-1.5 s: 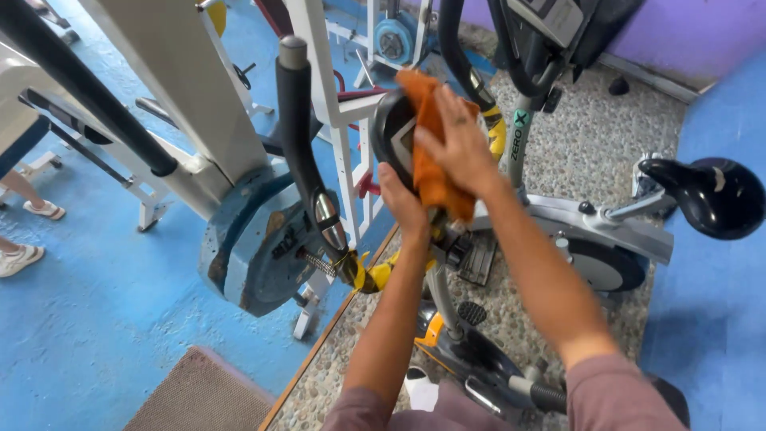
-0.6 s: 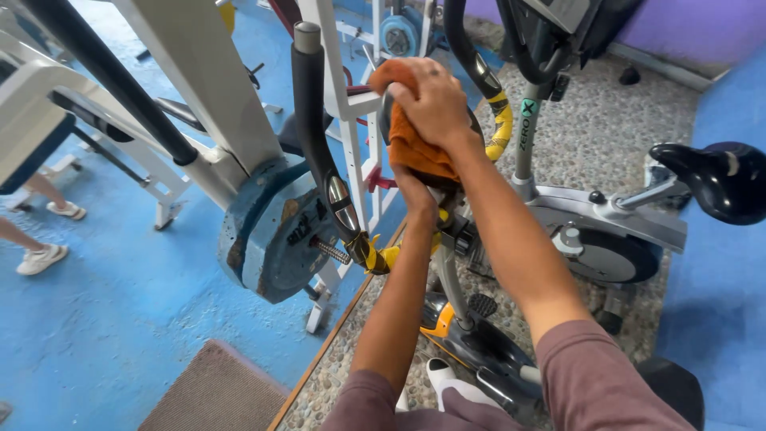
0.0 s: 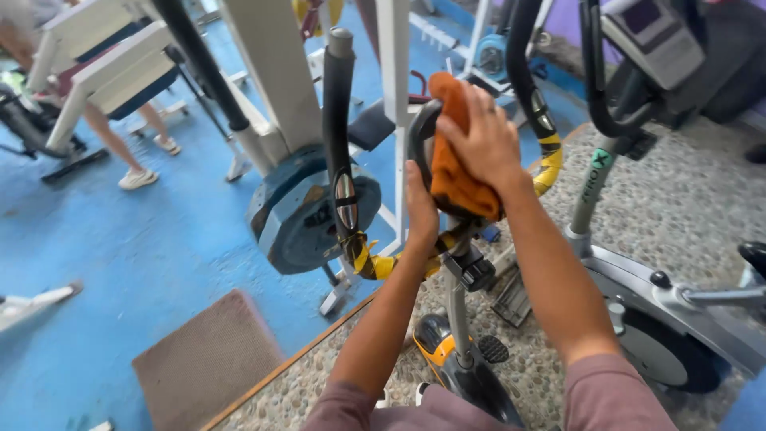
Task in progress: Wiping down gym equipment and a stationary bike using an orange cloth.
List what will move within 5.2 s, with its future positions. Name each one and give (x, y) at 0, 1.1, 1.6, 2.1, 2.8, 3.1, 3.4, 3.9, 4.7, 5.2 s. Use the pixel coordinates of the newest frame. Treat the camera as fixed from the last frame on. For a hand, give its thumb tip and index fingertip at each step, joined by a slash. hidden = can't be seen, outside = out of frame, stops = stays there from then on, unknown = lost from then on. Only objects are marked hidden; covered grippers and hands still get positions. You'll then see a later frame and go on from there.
orange cloth: (461, 153) (436, 210) (449, 173) (488, 185) (503, 215) (493, 176) (492, 174) (498, 201) (497, 166) (499, 193)
left hand: (409, 163)/(422, 154) (414, 217)/(415, 207) (421, 212)/(425, 201) (475, 153)/(446, 129) (484, 132)/(445, 123) (478, 125)/(448, 121) (479, 126)/(450, 115) (476, 136)/(453, 125) (484, 123)/(462, 113) (490, 153)/(489, 114)
right hand: (439, 123)/(461, 85) (419, 220)/(411, 186) (431, 137)/(446, 104) (470, 181)/(474, 133) (504, 191)/(515, 175) (481, 153)/(485, 125) (481, 145)/(488, 126) (488, 198)/(511, 156) (494, 137)/(512, 124) (508, 168)/(528, 153)

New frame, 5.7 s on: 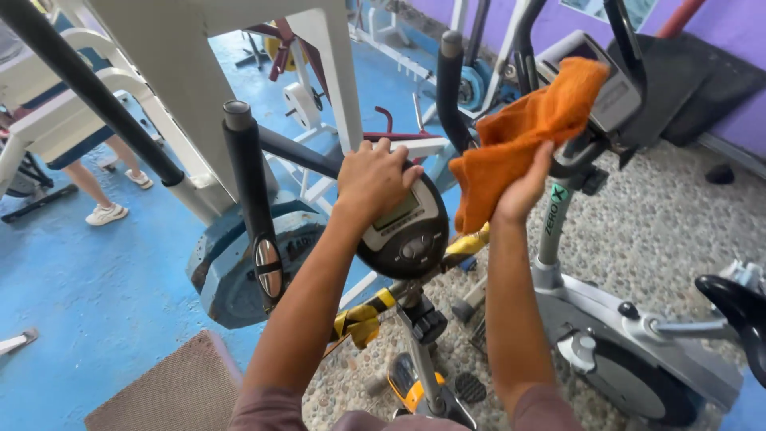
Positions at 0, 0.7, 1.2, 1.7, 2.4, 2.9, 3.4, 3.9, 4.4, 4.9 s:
orange cloth: (527, 134) (449, 114) (462, 145) (476, 186) (501, 221) (495, 237) (498, 204) (469, 140) (464, 61) (471, 99)
left hand: (418, 168)/(399, 159) (434, 154)/(405, 158) (430, 156)/(401, 160) (423, 182)/(406, 168) (479, 241)/(475, 212) (474, 247)/(477, 220) (468, 232)/(452, 201) (472, 219)/(456, 197) (487, 213)/(472, 196) (487, 210)/(471, 198)
right hand: (543, 137)/(531, 118) (445, 115)/(437, 85) (444, 149)/(460, 126) (466, 188)/(482, 172) (483, 208)/(492, 201) (474, 211)/(498, 212) (485, 199)/(508, 182) (444, 148)/(473, 129) (457, 40)/(483, 15) (453, 99)/(470, 76)

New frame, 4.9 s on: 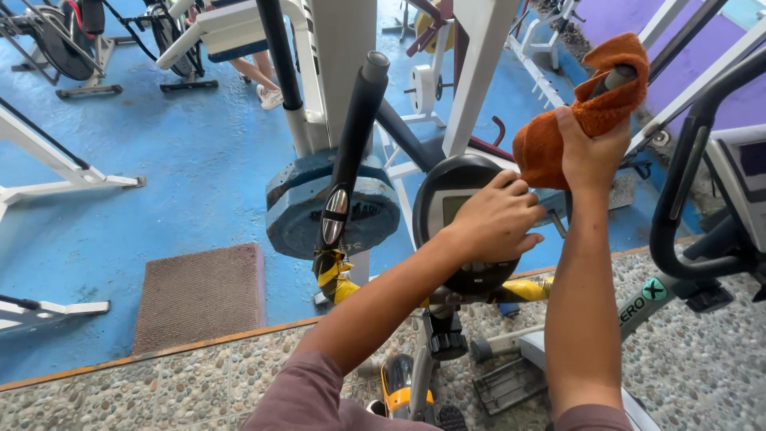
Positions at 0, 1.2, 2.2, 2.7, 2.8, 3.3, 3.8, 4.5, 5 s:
orange cloth: (582, 117) (573, 223) (572, 241) (573, 230) (572, 222) (571, 141) (566, 206) (463, 283) (409, 275)
left hand: (540, 235)/(530, 217) (521, 223)/(511, 210) (518, 223)/(510, 211) (520, 231)/(511, 218) (523, 231)/(519, 212) (517, 202)/(520, 188) (500, 239)/(502, 215) (379, 281)/(380, 263) (365, 293)/(368, 262)
right hand: (562, 110)/(593, 93) (547, 235)/(572, 233) (546, 250)/(578, 245) (549, 234)/(583, 228) (547, 221)/(583, 214) (537, 157)/(578, 154) (545, 241)/(589, 219) (447, 296)/(468, 273) (389, 303)/(413, 269)

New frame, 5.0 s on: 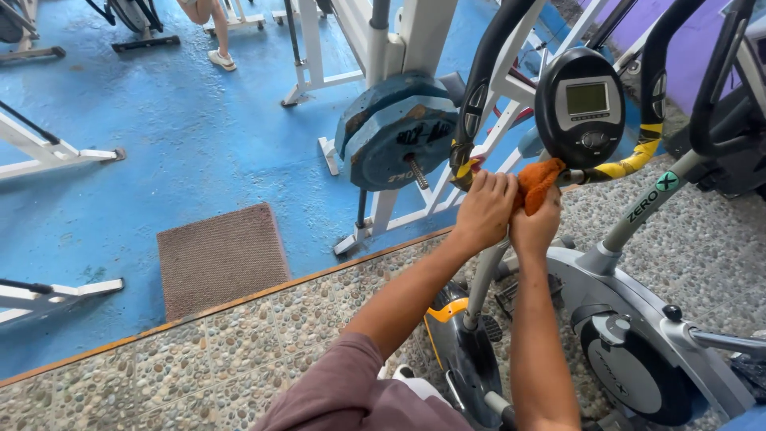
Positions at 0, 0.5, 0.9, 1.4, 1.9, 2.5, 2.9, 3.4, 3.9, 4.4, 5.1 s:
orange cloth: (539, 182) (541, 194) (551, 253) (537, 317) (482, 347) (509, 368) (580, 415) outside outside outside outside
left hand: (504, 201)/(510, 173) (508, 209)/(518, 173) (517, 262)/(522, 234) (513, 332)/(512, 295) (465, 354)/(466, 327) (487, 377)/(488, 348) (565, 428)/(559, 396) outside/(586, 424) outside outside outside
right hand: (521, 209)/(540, 177) (539, 220)/(549, 185) (544, 255)/(553, 237) (540, 308)/(538, 292) (477, 340)/(482, 327) (500, 360)/(505, 346) (573, 405)/(570, 384) outside/(598, 417) outside outside outside

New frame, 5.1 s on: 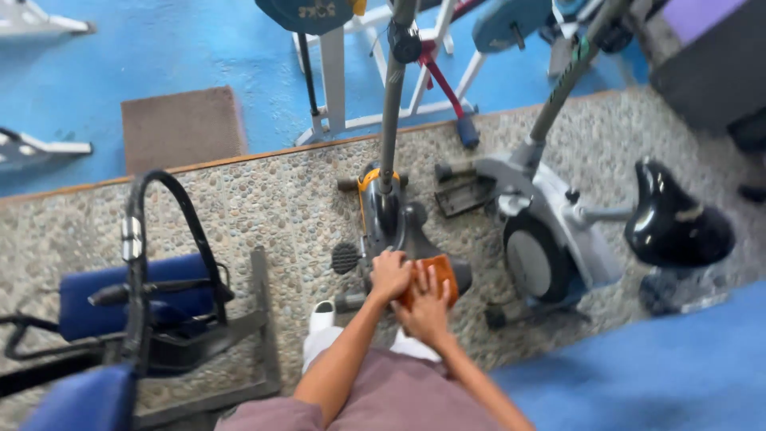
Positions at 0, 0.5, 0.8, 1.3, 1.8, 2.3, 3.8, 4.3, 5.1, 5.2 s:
orange cloth: (429, 281) (436, 260) (440, 265) (421, 270) (459, 268) (465, 279) (458, 302) (420, 312) (429, 282) (415, 276)
left hand: (409, 264)/(405, 259) (411, 274)/(398, 252) (418, 271)/(406, 248) (422, 271)/(397, 268) (462, 274)/(444, 253) (457, 274)/(451, 258) (424, 319)/(429, 305) (425, 314)/(430, 306) (398, 280)/(391, 273) (388, 274)/(376, 266)
right hand: (396, 306)/(407, 273) (410, 253)/(422, 224) (426, 270)/(421, 248) (426, 264)/(428, 232) (466, 262)/(449, 243) (477, 279)/(455, 252) (490, 291)/(477, 276) (420, 310)/(404, 282) (447, 245)/(444, 233) (421, 244)/(426, 222)

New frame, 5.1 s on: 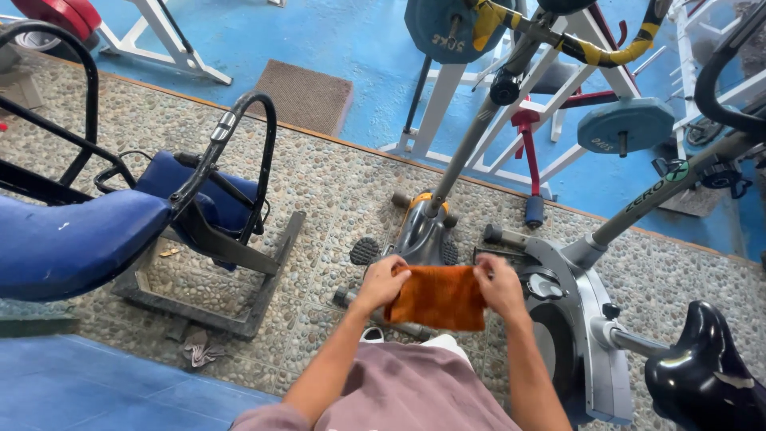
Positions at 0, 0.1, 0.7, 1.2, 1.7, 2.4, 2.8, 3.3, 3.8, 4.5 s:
orange cloth: (437, 297) (427, 288) (425, 270) (424, 273) (439, 263) (442, 291) (422, 275) (422, 274) (428, 266) (450, 289)
left hand: (410, 278)/(407, 270) (405, 273)/(398, 262) (395, 265)/(396, 257) (393, 262)/(395, 256) (397, 258)/(397, 252) (384, 259)/(381, 259) (386, 255)/(381, 253) (388, 252)/(380, 250) (380, 246)/(377, 239) (390, 261)/(385, 251)
right hand: (469, 273)/(472, 262) (447, 264)/(461, 247) (422, 261)/(446, 243) (409, 257)/(439, 237) (418, 273)/(422, 238) (437, 303)/(446, 263) (395, 285)/(407, 250) (403, 288)/(409, 258) (405, 261)/(415, 240) (444, 299)/(445, 274)

